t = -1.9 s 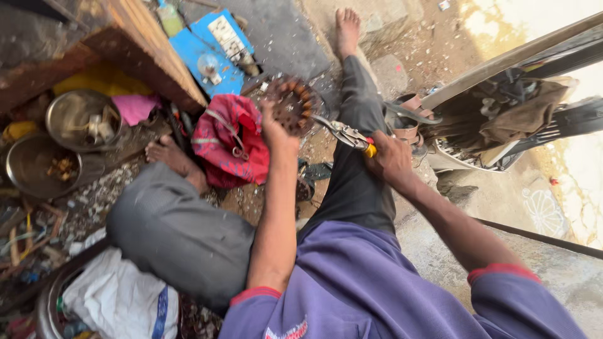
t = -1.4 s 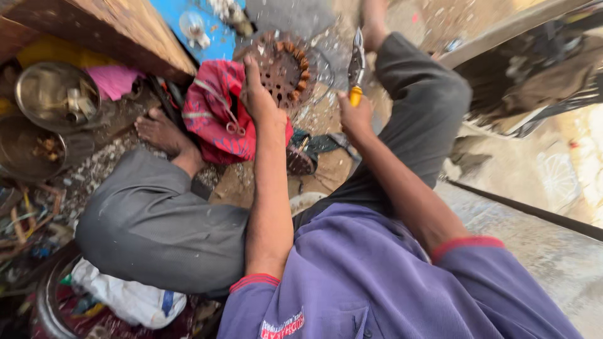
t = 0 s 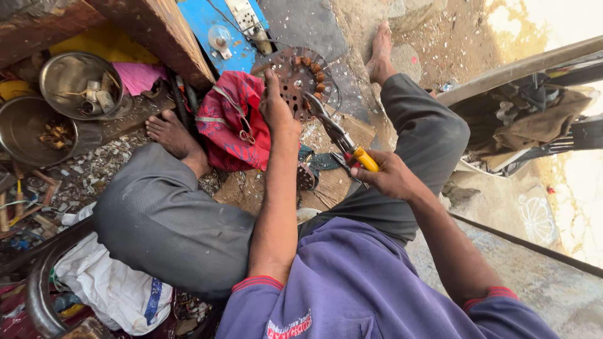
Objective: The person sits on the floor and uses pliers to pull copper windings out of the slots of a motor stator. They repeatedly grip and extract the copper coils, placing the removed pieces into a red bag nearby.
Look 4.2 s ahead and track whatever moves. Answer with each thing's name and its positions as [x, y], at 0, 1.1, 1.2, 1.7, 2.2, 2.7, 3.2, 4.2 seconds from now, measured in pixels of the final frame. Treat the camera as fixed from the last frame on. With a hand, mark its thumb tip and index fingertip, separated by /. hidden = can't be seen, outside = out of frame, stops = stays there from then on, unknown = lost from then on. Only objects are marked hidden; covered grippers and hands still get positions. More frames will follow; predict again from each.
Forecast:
round slotted motor stator: [296, 85] [305, 93] [311, 97] [314, 97] [301, 94] [294, 90] [299, 95] [261, 96]
blue-handled long-nose pliers: [345, 166] [345, 166] [345, 166] [345, 166] [345, 161] [359, 133] [331, 142] [298, 137]
left hand: [263, 73]/[275, 68] [280, 79]/[288, 81] [286, 85]/[291, 84] [315, 85]/[310, 71] [267, 85]/[301, 66] [261, 84]/[297, 61] [269, 86]/[300, 64] [232, 71]/[249, 78]
right hand: [350, 171]/[348, 160] [338, 132]/[341, 142] [353, 113]/[343, 118] [353, 89]/[330, 94] [352, 169]/[354, 163] [360, 149]/[370, 150] [336, 153]/[334, 166] [301, 151]/[310, 153]

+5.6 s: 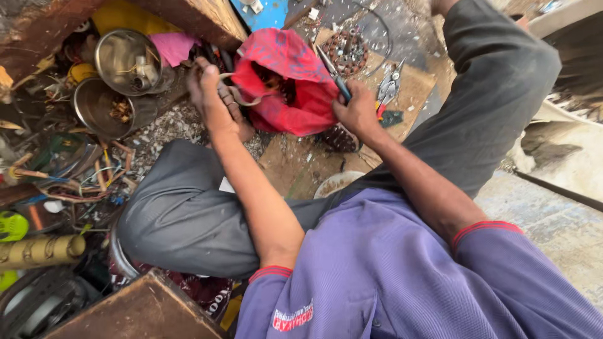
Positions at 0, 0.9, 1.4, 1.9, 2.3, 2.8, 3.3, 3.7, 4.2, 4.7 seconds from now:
round slotted motor stator: [224, 97] [263, 105] [220, 112] [171, 123] [153, 132] [147, 139] [300, 78] [330, 82] [335, 65] [342, 66]
blue-handled long-nose pliers: [335, 77] [351, 92] [357, 105] [357, 105] [357, 105] [357, 105] [357, 105] [371, 114] [390, 127] [378, 133]
red cloth bag: [285, 83] [292, 84] [293, 84] [279, 93] [259, 105] [267, 99] [273, 95] stops
left hand: [210, 78]/[206, 70] [245, 88]/[267, 86] [182, 101]/[224, 79] [111, 124]/[159, 86] [94, 127]/[149, 89] [95, 136]/[127, 114] [249, 71]/[297, 41] [278, 78]/[329, 41] [309, 59]/[327, 19] [328, 62]/[335, 19]
right hand: [333, 102]/[344, 102] [345, 92]/[356, 83] [249, 95]/[243, 86] [294, 110]/[296, 97] [290, 72]/[293, 66] [297, 87]/[302, 70] [365, 103]/[380, 103] [353, 93]/[356, 103] [402, 149]/[388, 146] [394, 140]/[384, 153]

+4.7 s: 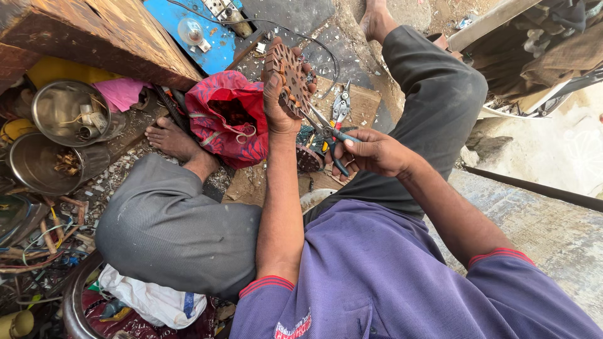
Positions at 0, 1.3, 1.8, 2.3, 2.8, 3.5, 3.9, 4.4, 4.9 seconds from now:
round slotted motor stator: [288, 81] [354, 123] [314, 94] [287, 75] [294, 76] [317, 73] [357, 113] [337, 100] [311, 83]
blue-handled long-nose pliers: [332, 137] [271, 113] [350, 91] [340, 126] [335, 136] [366, 102] [284, 102] [273, 102] [344, 128]
left hand: [274, 78]/[276, 41] [366, 133]/[340, 107] [292, 82]/[315, 68] [253, 68]/[270, 35] [283, 78]/[275, 34] [338, 84]/[305, 51] [375, 119]/[349, 91] [346, 98]/[330, 96] [285, 70]/[299, 44]
right hand: [348, 142]/[341, 155] [287, 122]/[290, 115] [352, 119]/[346, 114] [351, 147]/[342, 150] [348, 143]/[339, 156] [362, 115]/[357, 130] [303, 120]/[309, 115] [289, 116]/[291, 110] [352, 143]/[345, 148]

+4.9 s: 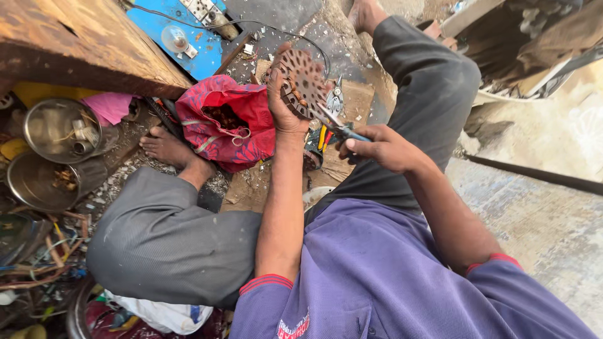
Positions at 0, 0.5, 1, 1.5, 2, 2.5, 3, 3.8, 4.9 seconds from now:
round slotted motor stator: [302, 84] [303, 73] [322, 77] [335, 109] [312, 96] [292, 83] [302, 74] [335, 144] [296, 74]
blue-handled long-nose pliers: [339, 128] [328, 126] [368, 102] [252, 112] [346, 95] [331, 127] [332, 126] [335, 89] [336, 123]
left hand: [275, 73]/[288, 45] [306, 75]/[298, 37] [332, 82]/[303, 57] [348, 119]/[331, 105] [285, 79]/[309, 68] [275, 73]/[272, 46] [314, 81]/[297, 47] [348, 116]/[334, 110] [271, 70]/[280, 43]
right hand: [348, 143]/[342, 148] [339, 120]/[335, 140] [366, 105]/[365, 119] [272, 123]/[271, 114] [346, 117]/[338, 111] [345, 134]/[338, 146] [340, 123]/[336, 145] [334, 104]/[345, 102] [343, 140]/[338, 147]

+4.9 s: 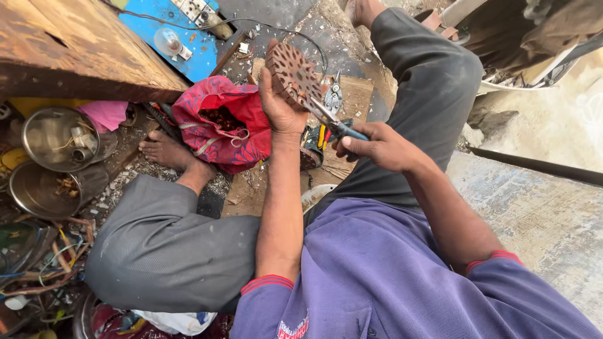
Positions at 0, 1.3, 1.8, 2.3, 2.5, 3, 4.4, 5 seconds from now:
round slotted motor stator: [293, 75] [297, 71] [318, 82] [322, 87] [311, 86] [329, 101] [319, 92] [313, 110]
blue-handled long-nose pliers: [335, 124] [332, 131] [332, 135] [338, 128] [335, 139] hidden [337, 129] [364, 99]
left hand: [268, 72]/[276, 44] [301, 88]/[281, 43] [306, 87]/[304, 49] [337, 103]/[320, 71] [332, 90]/[303, 60] [348, 115]/[326, 73] [343, 107]/[317, 64] [326, 93]/[318, 86]
right hand: [344, 142]/[338, 148] [335, 139]/[330, 152] [350, 131]/[351, 163] [329, 135]/[337, 138] [327, 132]/[330, 141] [347, 141]/[350, 141] [327, 139]/[335, 145] [382, 109]/[384, 96]

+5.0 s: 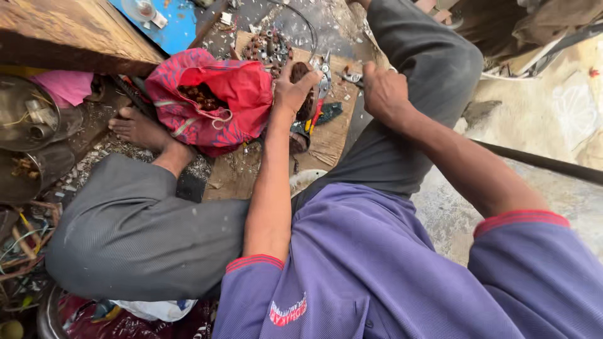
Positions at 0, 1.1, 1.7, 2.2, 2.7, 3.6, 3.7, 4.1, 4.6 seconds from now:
round slotted motor stator: [302, 89] [295, 95] [284, 69] [289, 72] [297, 70] [313, 127] [314, 132] [319, 148] [298, 143]
blue-handled long-nose pliers: [355, 78] [294, 56] [331, 103] [318, 114] [339, 98] [235, 91] [227, 93] [218, 95] [221, 101]
red cloth bag: [210, 101] [210, 101] [210, 101] [210, 101] [210, 101] [210, 101] [210, 101] [210, 101] [192, 109]
left hand: [316, 71]/[308, 64] [292, 74]/[291, 66] [256, 48]/[276, 32] [261, 56]/[282, 30] [314, 67]/[286, 44] [334, 128]/[331, 111] [334, 127]/[331, 113] [319, 120]/[318, 104] [204, 128]/[178, 129]
right hand: [373, 88]/[375, 75] [298, 81]/[309, 78] [336, 126]/[342, 134] [320, 121]/[322, 137] [333, 106]/[342, 119] [252, 102]/[255, 89] [245, 100]/[250, 91] [233, 97]/[240, 91] [242, 104]/[248, 104]

